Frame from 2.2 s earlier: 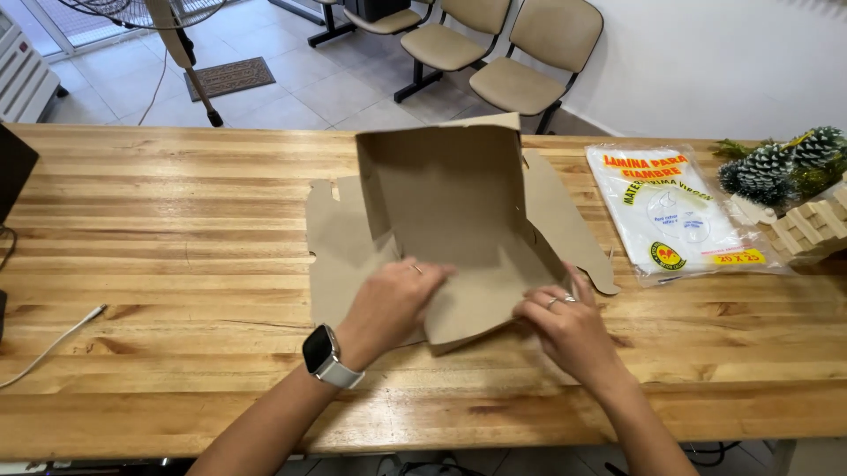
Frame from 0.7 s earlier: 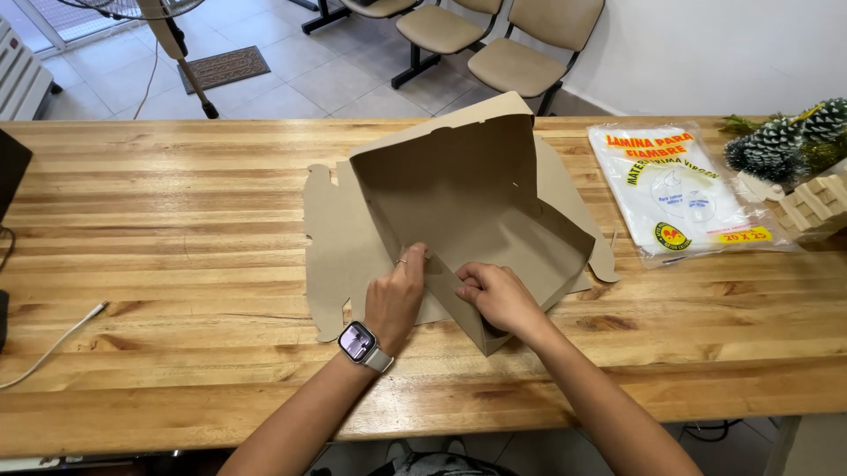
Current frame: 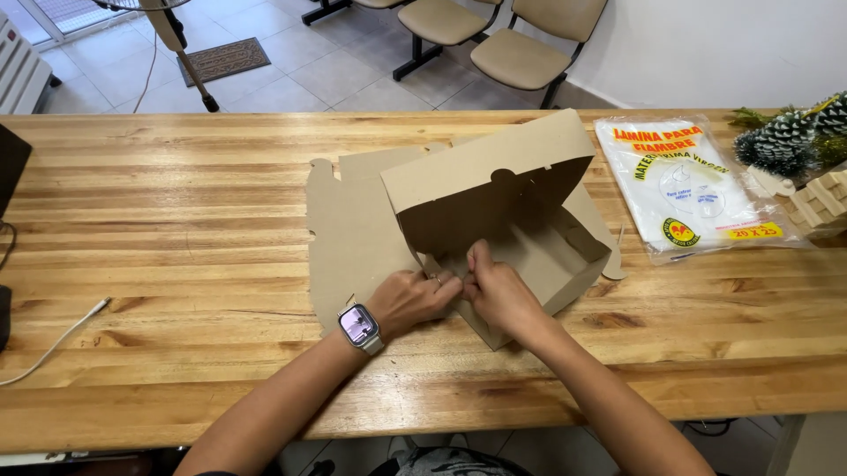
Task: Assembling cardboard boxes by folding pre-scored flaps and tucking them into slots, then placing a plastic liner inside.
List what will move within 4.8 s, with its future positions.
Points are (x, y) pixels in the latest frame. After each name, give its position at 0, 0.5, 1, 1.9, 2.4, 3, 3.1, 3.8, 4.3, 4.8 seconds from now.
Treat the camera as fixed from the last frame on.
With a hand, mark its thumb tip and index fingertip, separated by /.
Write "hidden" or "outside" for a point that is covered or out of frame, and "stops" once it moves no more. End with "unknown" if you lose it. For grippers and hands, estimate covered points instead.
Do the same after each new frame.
brown cardboard box with lid: (496, 225) (493, 220) (495, 219) (489, 208) (487, 203) (492, 188) stops
translucent plastic liner sheet: hidden hidden hidden hidden hidden (805, 198) (775, 239) (567, 232) (489, 250) (508, 235)
left hand: (448, 282)/(450, 286) (419, 283)/(436, 273) (442, 215)/(394, 163) (517, 329)/(506, 322) (538, 306)/(530, 303) (608, 275)/(622, 193) (626, 309)/(624, 181) (456, 180)/(459, 184) (416, 208)/(412, 198) (494, 251)/(517, 225)
right hand: (468, 289)/(474, 273) (463, 289)/(479, 266) (435, 284)/(433, 243) (706, 210)/(697, 199) (684, 187)/(687, 177) (727, 183)/(742, 173) (717, 194)/(729, 180) (610, 180)/(556, 214) (531, 360)/(561, 234) (547, 231)/(545, 258)

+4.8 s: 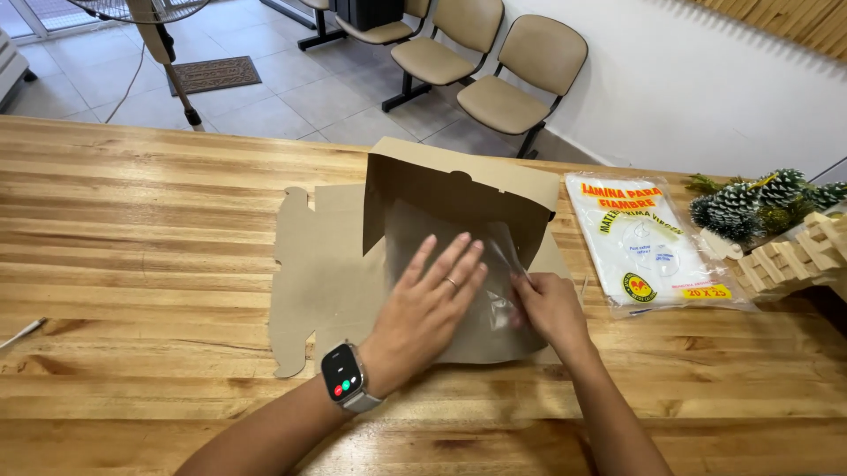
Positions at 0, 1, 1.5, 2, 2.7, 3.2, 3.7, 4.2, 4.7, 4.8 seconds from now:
brown cardboard box with lid: (463, 231) (463, 231) (463, 231) (463, 231) (447, 285) (439, 288) stops
translucent plastic liner sheet: (470, 284) (457, 295) (464, 296) (432, 342) (432, 342) hidden hidden hidden hidden hidden
left hand: (459, 294)/(483, 269) (434, 294)/(435, 277) (480, 312)/(477, 306) (385, 209)/(341, 146) (338, 258)/(373, 222) (345, 332)/(380, 290) (372, 340)/(373, 302) (397, 300)/(372, 298) (426, 235)/(424, 236) (426, 236)/(423, 238)
right hand: (515, 275)/(511, 301) (479, 331)/(483, 283) (410, 353)/(389, 354) (531, 226)/(598, 165) (542, 297)/(548, 258) (518, 347)/(513, 319) (495, 347)/(509, 320) (489, 309)/(502, 314) (460, 240)/(461, 236) (460, 237)/(462, 236)

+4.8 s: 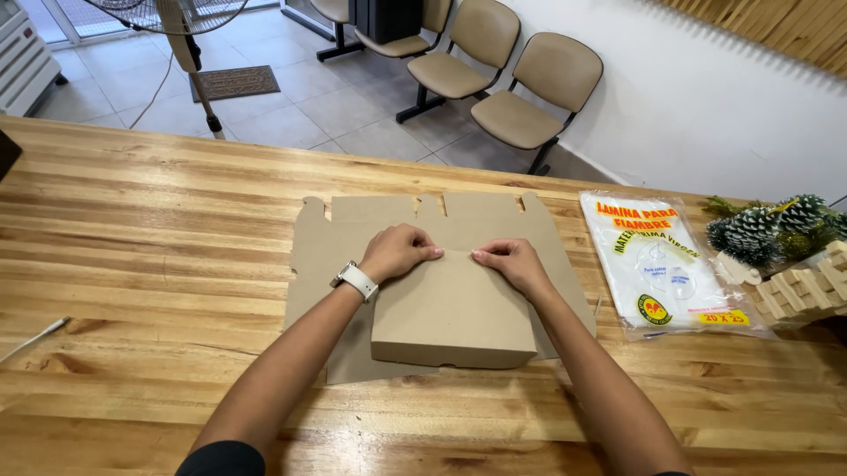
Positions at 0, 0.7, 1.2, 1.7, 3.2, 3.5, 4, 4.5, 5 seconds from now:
brown cardboard box with lid: (453, 305) (452, 306) (288, 232) (163, 215) stops
flat die-cut cardboard box blank: (443, 227) (443, 227) (443, 227) (443, 227) (457, 304) (461, 295) (468, 279) (458, 284) (457, 289)
left hand: (440, 252)/(437, 254) (389, 305)/(366, 278) (201, 261)/(174, 225) (108, 223)/(82, 208) (409, 323)/(411, 316) (434, 323)/(438, 299) (455, 345)/(453, 305) (450, 332)/(460, 300) (468, 398)/(485, 357)
right hand: (474, 255)/(476, 253) (548, 319)/(541, 300) (356, 292)/(385, 240) (159, 241)/(226, 191) (526, 391)/(504, 364) (524, 348)/(509, 338) (456, 321)/(442, 282) (460, 325)/(452, 288) (484, 346)/(492, 302)

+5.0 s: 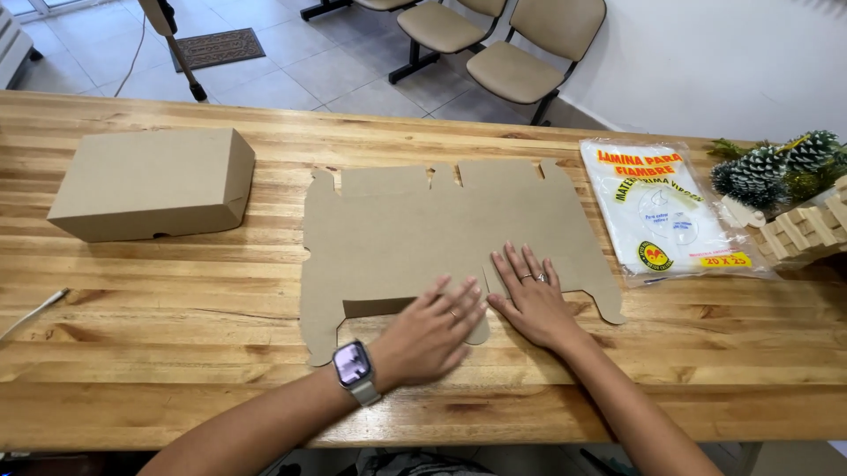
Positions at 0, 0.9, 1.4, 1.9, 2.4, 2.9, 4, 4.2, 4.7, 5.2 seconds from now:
left hand: (470, 350)/(485, 309) (482, 306)/(490, 266) (425, 290)/(430, 238) (320, 332)/(320, 319) (342, 293)/(357, 256) (310, 229)/(327, 187) (374, 245)/(350, 197) (365, 257)/(347, 200) (362, 259)/(356, 171) (360, 262)/(361, 211)
right hand: (485, 300)/(491, 257) (496, 321)/(484, 299) (423, 331)/(426, 271) (421, 316)/(421, 284) (424, 311)/(420, 284) (423, 304)/(422, 292) (397, 246)/(400, 200) (407, 222)/(408, 179) (392, 226)/(375, 190) (422, 246)/(417, 208)

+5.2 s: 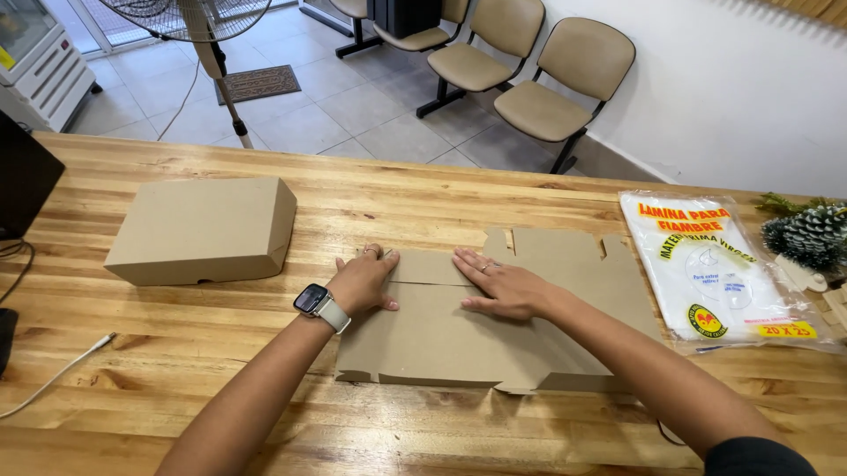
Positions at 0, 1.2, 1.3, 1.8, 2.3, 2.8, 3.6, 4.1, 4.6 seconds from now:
left hand: (394, 310)/(396, 256) (505, 395)/(507, 297) (503, 392)/(504, 300) (502, 390)/(495, 300) (495, 391)/(494, 298) stops
right hand: (462, 302)/(456, 260) (491, 274)/(497, 258) (489, 283)/(485, 252) (492, 291)/(488, 254) (552, 267)/(547, 217) (543, 313)/(526, 257) (597, 280)/(581, 260) (603, 268)/(597, 228) (602, 287)/(607, 254)

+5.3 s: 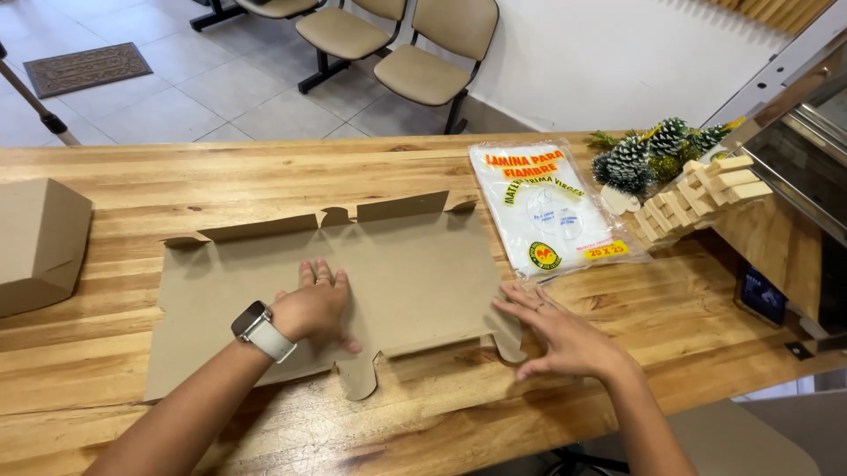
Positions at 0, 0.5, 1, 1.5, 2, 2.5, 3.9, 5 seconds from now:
flat die-cut cardboard box blank: (337, 291) (332, 284) (350, 295) (325, 307) (306, 295) (305, 303) (342, 303) (360, 296)
left hand: (355, 358)/(340, 277) (462, 356)/(447, 329) (424, 391)/(441, 360) (427, 333)/(433, 245) (387, 221)/(391, 187) (381, 196)/(377, 177) (173, 356)/(176, 306) (234, 391)/(281, 329)
right hand: (517, 390)/(494, 304) (508, 317)/(498, 304) (488, 270)/(499, 244) (420, 273)/(439, 240) (376, 314)/(411, 268) (392, 250)/(400, 214) (274, 355)/(245, 244) (222, 206)/(264, 202)

